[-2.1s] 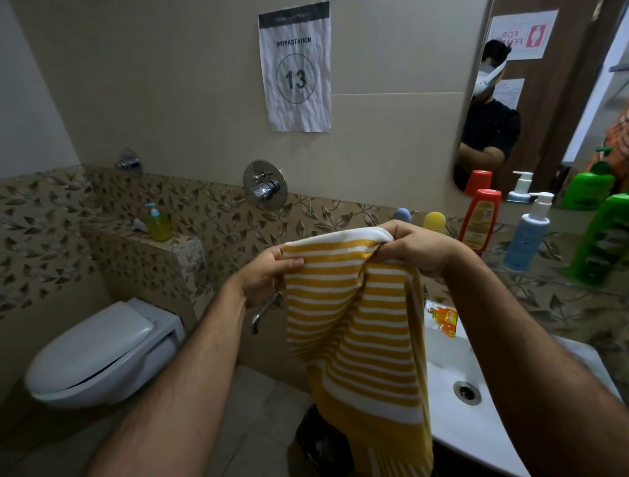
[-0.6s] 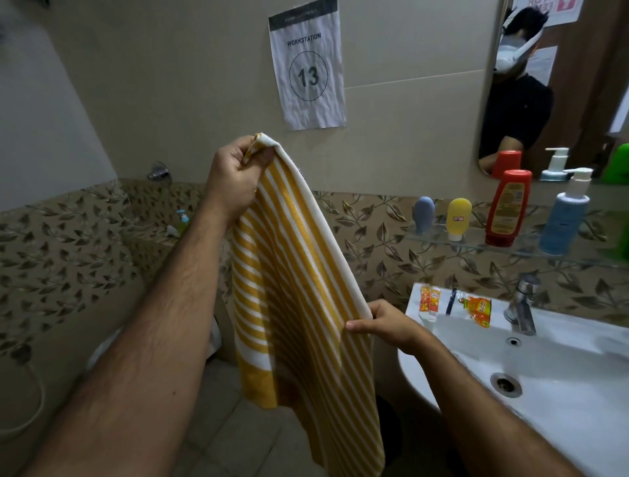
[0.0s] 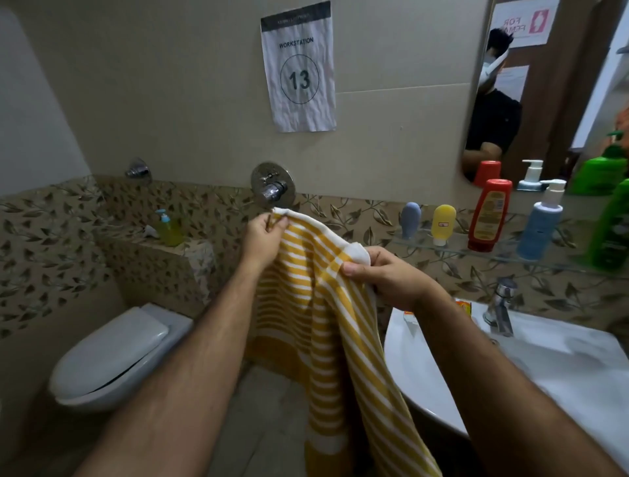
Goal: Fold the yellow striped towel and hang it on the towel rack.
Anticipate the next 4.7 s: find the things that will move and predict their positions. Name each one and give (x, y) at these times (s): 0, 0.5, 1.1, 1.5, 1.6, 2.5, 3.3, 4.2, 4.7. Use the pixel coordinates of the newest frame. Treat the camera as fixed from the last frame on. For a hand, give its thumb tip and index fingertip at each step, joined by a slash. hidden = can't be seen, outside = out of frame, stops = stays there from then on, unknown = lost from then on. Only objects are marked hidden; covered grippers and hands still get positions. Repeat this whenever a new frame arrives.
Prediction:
yellow striped towel: (329, 329) (328, 337) (350, 311) (347, 306) (339, 307) (305, 306) (288, 295) (307, 255) (300, 266)
left hand: (286, 221)/(286, 230) (308, 269)/(312, 280) (297, 298)/(304, 307) (281, 286)/(282, 287) (266, 269)/(268, 273) (209, 232)/(208, 233) (201, 232)/(195, 234) (218, 178)/(194, 157) (224, 199)/(205, 186)
right hand: (341, 266)/(331, 275) (352, 226)/(342, 233) (373, 204)/(359, 208) (405, 205)/(392, 211) (410, 207)/(400, 214) (365, 231)/(370, 218) (376, 223)/(370, 221) (402, 161)/(394, 164) (372, 275)/(354, 269)

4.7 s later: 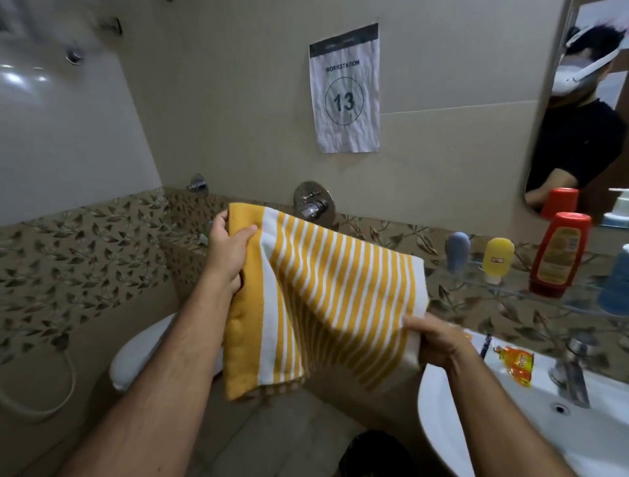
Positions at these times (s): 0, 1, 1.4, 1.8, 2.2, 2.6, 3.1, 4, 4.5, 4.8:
yellow striped towel: (322, 297) (361, 286) (365, 328) (327, 351) (335, 370) (381, 318) (379, 337) (358, 316) (360, 299) (374, 338)
left hand: (252, 223)/(236, 209) (288, 299)/(312, 308) (306, 270)/(303, 264) (332, 270)/(341, 259) (334, 290)/(340, 270) (293, 318)/(296, 302) (275, 286)/(275, 276) (298, 242)/(289, 239) (256, 259)/(261, 250) (285, 263)/(285, 248)
right hand: (399, 317)/(383, 304) (390, 192)/(384, 196) (413, 265)/(402, 269) (365, 297)/(384, 266) (353, 251)/(347, 251) (388, 202)/(387, 207) (425, 191)/(423, 195) (389, 210)/(394, 222) (431, 212)/(425, 213) (412, 204)/(386, 211)

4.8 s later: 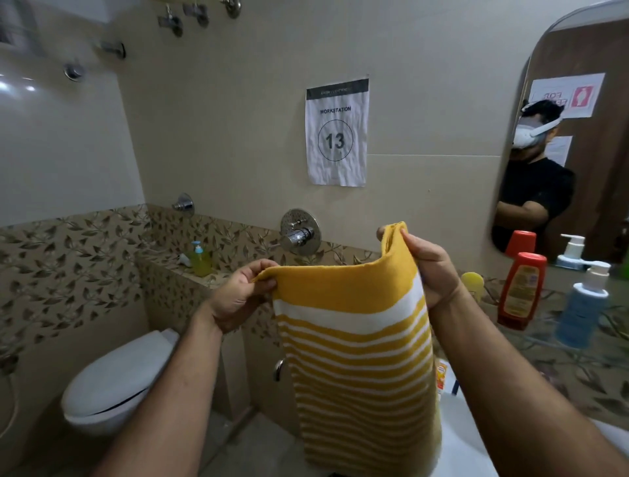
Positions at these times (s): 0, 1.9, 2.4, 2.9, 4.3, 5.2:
yellow striped towel: (362, 359) (325, 339) (349, 367) (357, 335) (552, 271) outside
right hand: (400, 238)/(376, 242) (336, 269)/(333, 255) (341, 263)/(340, 257) (378, 239)/(385, 238) outside unknown

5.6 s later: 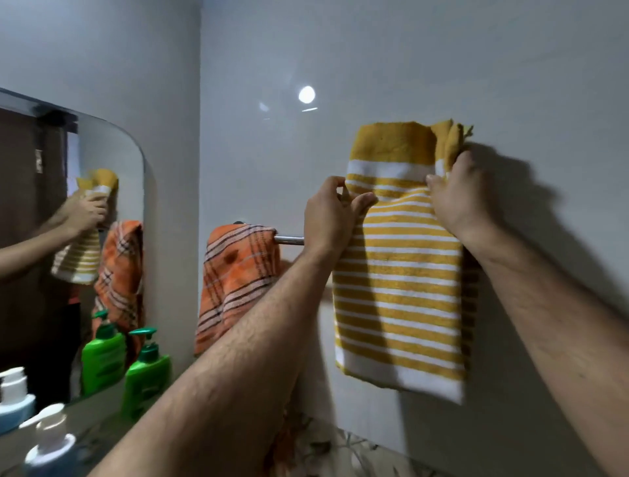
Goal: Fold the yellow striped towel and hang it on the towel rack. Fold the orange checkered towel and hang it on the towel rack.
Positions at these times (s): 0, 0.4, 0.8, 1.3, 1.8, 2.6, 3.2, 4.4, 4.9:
yellow striped towel: (403, 261) (393, 272) (387, 292) (381, 296) (387, 297) (392, 297) (389, 303) stops
orange checkered towel: (238, 295) (238, 295) (238, 295) (238, 295) (238, 295) (238, 295) (238, 295) (230, 360) (187, 378)
left hand: (376, 194)/(349, 184) (377, 206)/(361, 203) (370, 213)/(353, 241) (384, 212)/(363, 249) (353, 262)/(327, 253) (374, 306)/(348, 277) (285, 314)/(276, 301) (211, 336)/(226, 328) unknown
right hand: (429, 173)/(451, 167) (445, 176)/(465, 112) (362, 228)/(400, 250) (381, 274)/(379, 266) (412, 270)/(475, 244) (413, 295)/(425, 280) (328, 296)/(345, 262) (217, 238)/(220, 241) (118, 287)/(92, 259)

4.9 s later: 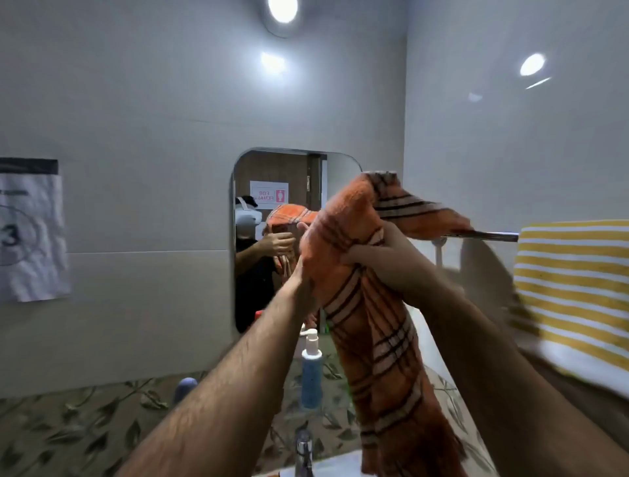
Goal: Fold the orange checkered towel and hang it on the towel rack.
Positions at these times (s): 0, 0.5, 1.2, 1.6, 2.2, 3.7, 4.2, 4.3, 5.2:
orange checkered towel: (374, 315) (306, 368) outside outside outside outside outside outside outside
right hand: (342, 255)/(331, 239) (322, 246)/(303, 250) (229, 329)/(239, 308) (211, 340)/(174, 345) (201, 366)/(190, 363) outside outside outside outside

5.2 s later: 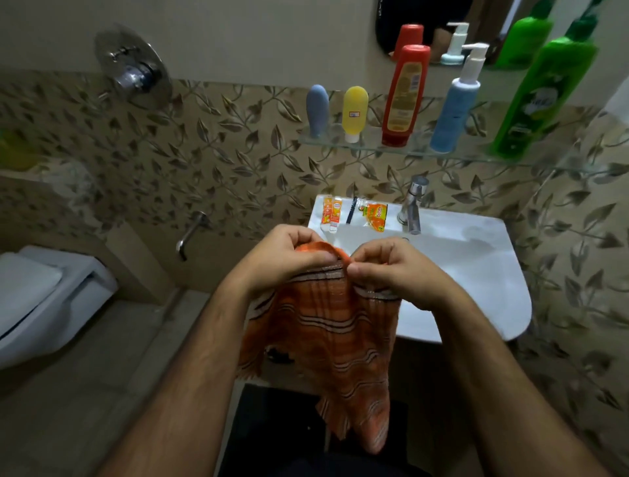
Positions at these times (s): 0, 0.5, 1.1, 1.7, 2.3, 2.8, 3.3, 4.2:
orange checkered towel: (332, 334) (336, 331) (366, 305) (331, 325) (325, 333) (315, 332) (267, 348) (247, 338)
left hand: (335, 259)/(331, 257) (345, 261)/(336, 268) (272, 277)/(276, 285) (293, 267)/(281, 245) (271, 251)/(277, 252) (246, 270)/(243, 266) (260, 290)/(266, 256) (232, 280)/(230, 252)
right hand: (345, 272)/(348, 278) (345, 285)/(361, 286) (411, 219)/(402, 225) (328, 254)/(339, 271) (330, 304)/(338, 296) (328, 256)/(326, 268) (265, 288)/(260, 292) (274, 271)/(276, 284)

